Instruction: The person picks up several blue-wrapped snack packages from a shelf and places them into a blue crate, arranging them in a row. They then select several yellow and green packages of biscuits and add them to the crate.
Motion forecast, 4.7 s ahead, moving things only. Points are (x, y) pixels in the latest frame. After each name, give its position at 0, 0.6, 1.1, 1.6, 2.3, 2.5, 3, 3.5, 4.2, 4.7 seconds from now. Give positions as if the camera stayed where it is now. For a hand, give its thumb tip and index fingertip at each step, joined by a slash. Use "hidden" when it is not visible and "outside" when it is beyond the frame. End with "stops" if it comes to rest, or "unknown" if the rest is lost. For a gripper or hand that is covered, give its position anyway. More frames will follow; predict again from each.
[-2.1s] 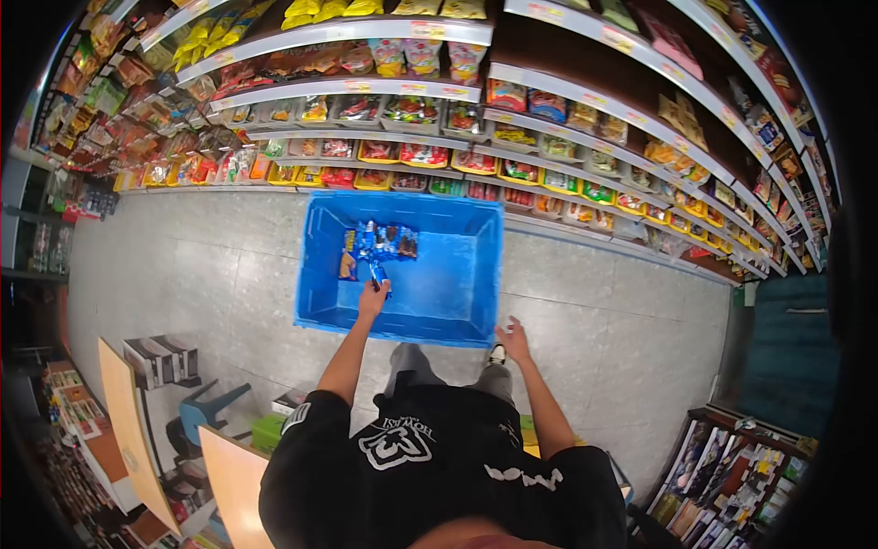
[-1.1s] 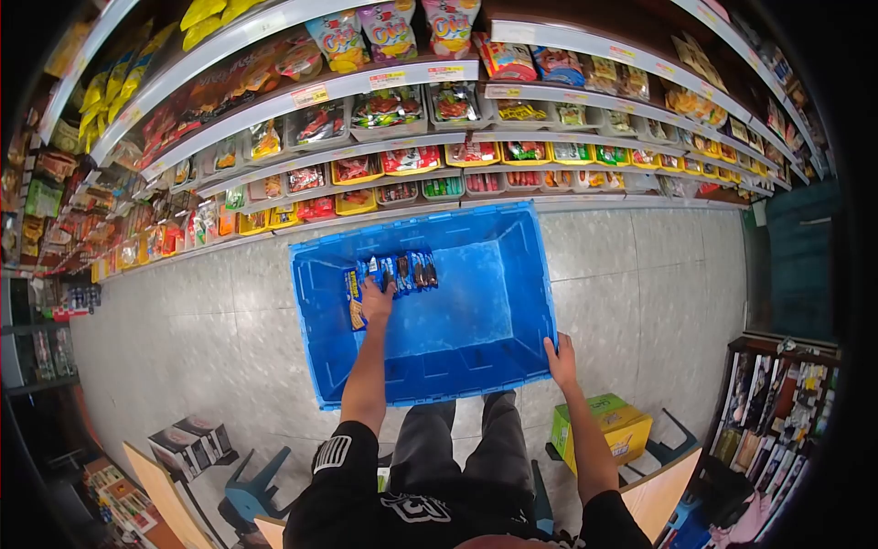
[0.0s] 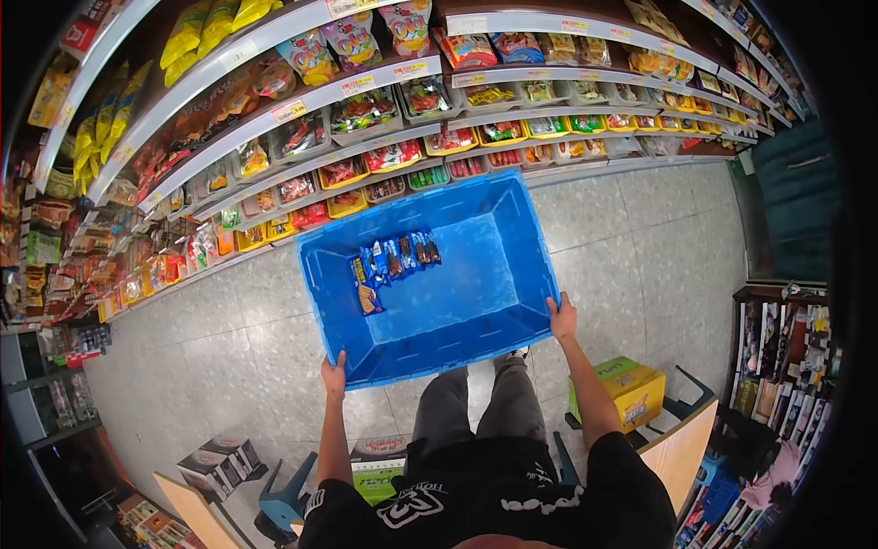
blue plastic crate: (429, 280) (441, 261) (442, 251) stops
left hand: (342, 351)/(338, 348) (348, 331)/(339, 330) (528, 322)/(522, 314) (590, 303)/(587, 301) (667, 107)/(661, 105) (681, 47)/(676, 41) (653, 18)/(631, 4) (654, 18)/(639, 8) (632, 7)/(613, 1) (621, 3)/(607, 5)
right hand: (549, 297)/(558, 299) (558, 288)/(568, 286) (606, 326)/(608, 313) (646, 321)/(646, 321) (695, 35)/(699, 33) (676, 31)/(683, 29) (672, 27)/(676, 30) (669, 6)/(661, 0) outside (666, 2)/outside

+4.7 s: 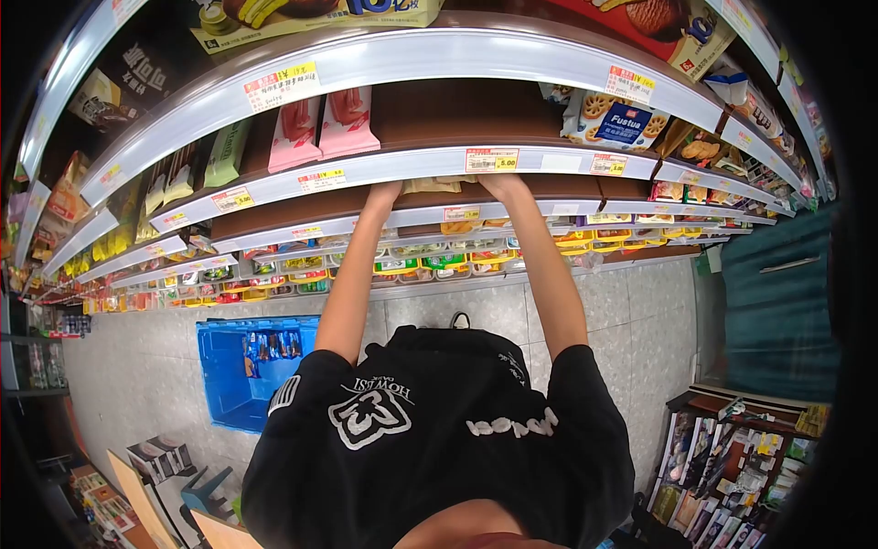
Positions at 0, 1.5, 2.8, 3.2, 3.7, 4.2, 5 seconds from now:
stack of yellow snack packets: (436, 185) (406, 310) (310, 465) (256, 429) (298, 363) (306, 344) (306, 341)
left hand: (404, 162)/(402, 160) (406, 312)/(399, 290) (306, 474)/(297, 459) (251, 432)/(253, 423) (296, 365)/(294, 364) (301, 345)/(304, 356) (300, 345)/(305, 351)
right hand: (472, 142)/(468, 134) (427, 304)/(429, 284) (320, 451)/(320, 437) (331, 417)/(354, 407) (329, 411)/(336, 405) stops

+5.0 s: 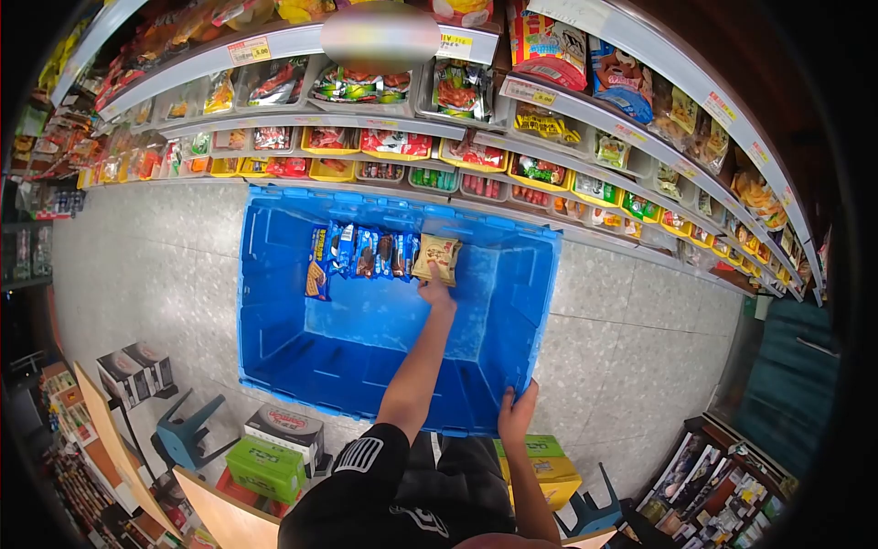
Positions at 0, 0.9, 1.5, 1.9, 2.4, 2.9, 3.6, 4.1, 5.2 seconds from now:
blue plastic crate: (395, 309) (391, 307) (396, 315) (399, 309) (388, 303) (387, 298) (448, 305) (526, 317) (430, 297)
left hand: (431, 262)/(425, 273) (459, 348)/(455, 339) (485, 442)/(487, 413) (507, 432)/(493, 408) (239, 346)/(216, 339) (254, 322)/(252, 315) (306, 328)/(305, 320) (401, 337)/(392, 326) (289, 333)/(292, 323)
right hand: (512, 390)/(526, 376) (510, 414)/(530, 401) (502, 449)/(522, 429) (527, 457)/(532, 442) (509, 389)/(527, 375) (519, 385)/(528, 377) (569, 390)/(575, 383) (623, 391)/(628, 387) (566, 377)/(568, 375)

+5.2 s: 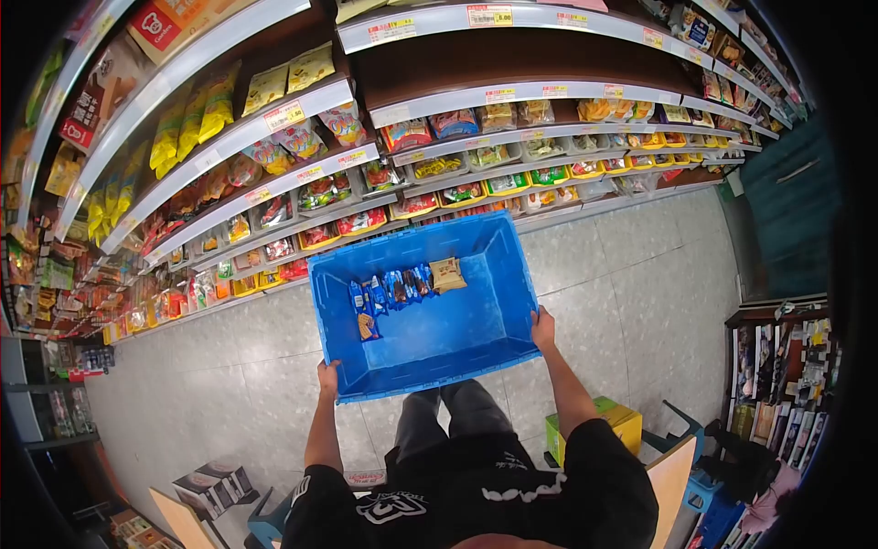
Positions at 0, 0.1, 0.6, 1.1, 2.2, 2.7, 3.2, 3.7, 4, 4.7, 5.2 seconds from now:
blue plastic crate: (423, 306) (421, 306) (424, 304) (458, 297) (494, 292) (514, 288) (526, 286) (520, 281) (520, 284) (514, 285) (547, 268)
left hand: (337, 360)/(338, 356) (338, 361)/(338, 356) (340, 359)/(340, 353) (372, 349)/(370, 343) (409, 341)/(386, 336) (543, 346)/(538, 338) (596, 342)/(578, 329) (608, 309)/(588, 296) (601, 310)/(588, 301) (600, 317)/(583, 308) (615, 279)/(605, 274)
right hand: (532, 311)/(535, 310) (532, 313)/(534, 312) (535, 313)/(535, 311) (565, 306)/(566, 303) (592, 309)/(608, 301) (599, 314)/(603, 305) (609, 326)/(605, 317) (599, 291)/(594, 279) (595, 294)/(590, 273) (628, 274)/(616, 258) (715, 204)/(711, 201)

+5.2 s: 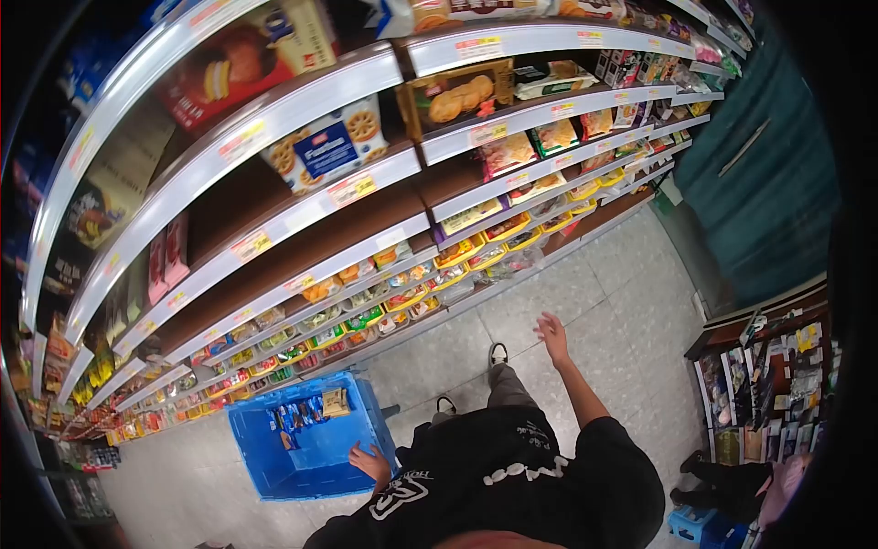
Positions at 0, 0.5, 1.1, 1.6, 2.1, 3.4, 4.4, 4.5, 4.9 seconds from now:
red biscuit packages: (506, 155) (506, 155) (509, 153) (511, 152) (500, 155) (476, 249) (469, 249) (468, 251) (460, 260)
left hand: (373, 445)/(359, 442) (471, 288)/(468, 281) (480, 151)/(466, 150) (502, 155)/(486, 152) (493, 159)/(477, 151) (474, 264)/(460, 255) (432, 257)/(448, 251) (438, 261)/(447, 258) (447, 272)/(448, 271)
right hand: (541, 322)/(543, 314) (549, 211)/(546, 206) (538, 149)/(536, 136) (535, 155)/(532, 139) (532, 162)/(526, 144) (501, 131)/(503, 126) (487, 234)/(482, 227) (486, 236)/(480, 230) (480, 144)/(481, 134)

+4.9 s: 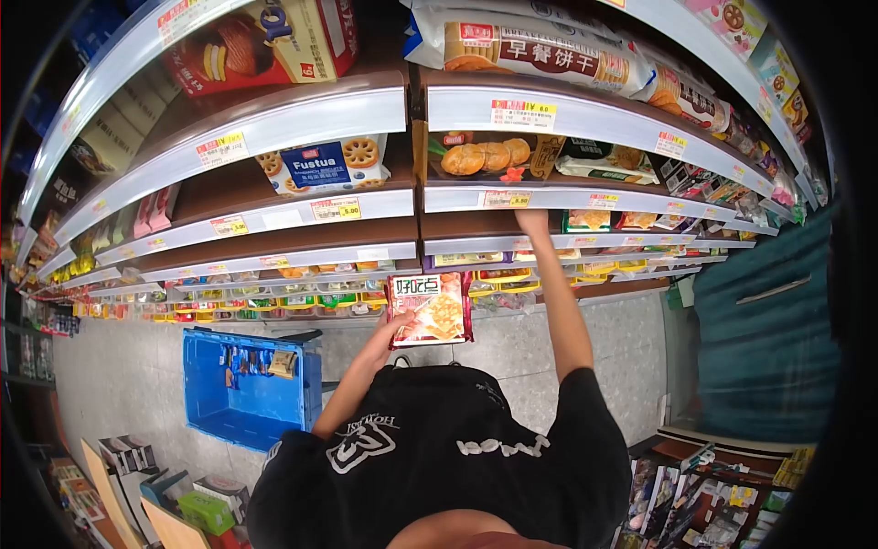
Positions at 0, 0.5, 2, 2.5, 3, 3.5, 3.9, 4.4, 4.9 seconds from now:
red biscuit packages: (429, 307) (425, 311) (555, 314) (548, 308) (540, 302) (510, 296) hidden hidden hidden
green biscuit package: (587, 220) (587, 220) (590, 219) (589, 218) (578, 265) (547, 301) (535, 306) (531, 304) (532, 300)
left hand: (410, 317)/(413, 313) (405, 318)/(409, 309) (542, 321)/(540, 316) (536, 313)/(531, 305) (528, 297)/(527, 294) (515, 297)/(526, 295) (513, 303)/(525, 302) stops
right hand: (506, 191)/(512, 180) (485, 172)/(485, 159) (615, 214)/(617, 208) (599, 209)/(610, 200) (603, 262)/(601, 249) (580, 295)/(593, 271) (603, 272)/(592, 261) (610, 209)/(616, 197) (588, 183)/(589, 174)

